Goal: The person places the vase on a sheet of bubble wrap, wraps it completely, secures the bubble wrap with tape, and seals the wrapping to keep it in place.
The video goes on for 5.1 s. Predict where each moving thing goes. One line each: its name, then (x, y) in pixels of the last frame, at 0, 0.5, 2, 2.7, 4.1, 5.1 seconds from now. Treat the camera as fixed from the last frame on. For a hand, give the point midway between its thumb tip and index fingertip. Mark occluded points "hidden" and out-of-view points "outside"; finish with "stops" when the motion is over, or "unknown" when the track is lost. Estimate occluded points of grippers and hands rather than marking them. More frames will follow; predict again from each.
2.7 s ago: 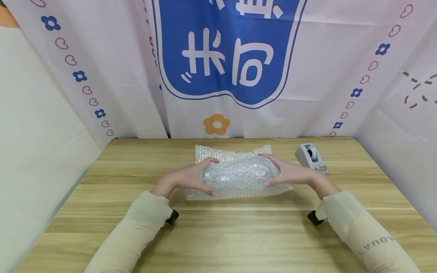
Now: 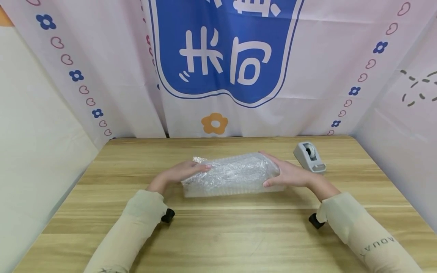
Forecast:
left hand: (202, 165) (207, 164) (211, 176) (211, 175) (210, 170) (209, 174)
right hand: (255, 165) (254, 164) (253, 160) (250, 172) (244, 171) (246, 175)

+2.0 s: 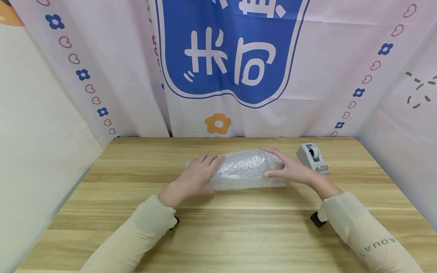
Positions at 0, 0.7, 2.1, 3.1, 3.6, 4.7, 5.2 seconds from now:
right hand: (256, 160) (253, 172) (248, 171) (249, 175) (248, 172) (249, 170) (250, 175)

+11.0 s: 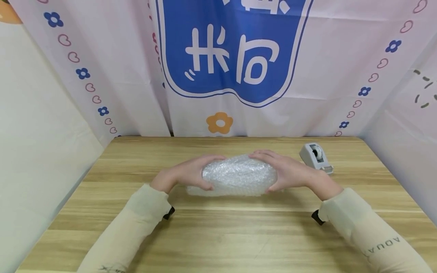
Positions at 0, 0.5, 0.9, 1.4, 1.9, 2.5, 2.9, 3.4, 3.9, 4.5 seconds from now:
right hand: (252, 174) (250, 173) (251, 171) (250, 169) (250, 166) (250, 165) (250, 165) (253, 163) (253, 171) (252, 169)

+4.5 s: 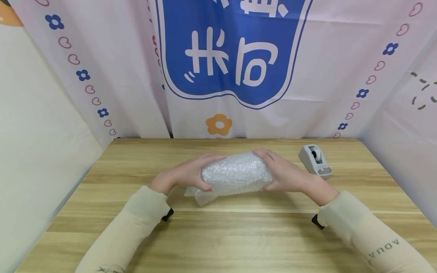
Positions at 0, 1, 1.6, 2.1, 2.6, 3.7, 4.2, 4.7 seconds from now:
left hand: (214, 172) (216, 176) (216, 172) (216, 171) (217, 171) (225, 176) (228, 173) (230, 173)
right hand: (252, 170) (250, 165) (252, 164) (253, 166) (252, 164) (247, 155) (246, 153) (247, 150)

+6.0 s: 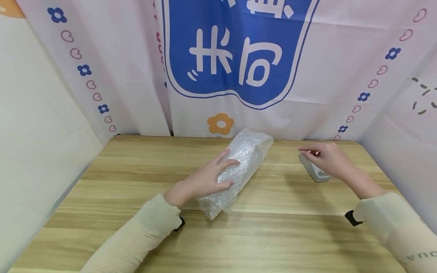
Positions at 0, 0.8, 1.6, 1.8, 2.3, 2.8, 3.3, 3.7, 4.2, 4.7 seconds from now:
right hand: (294, 151) (320, 168) (317, 168) (318, 169) (321, 169) (318, 169) (319, 167) (320, 170) (321, 173) (324, 176)

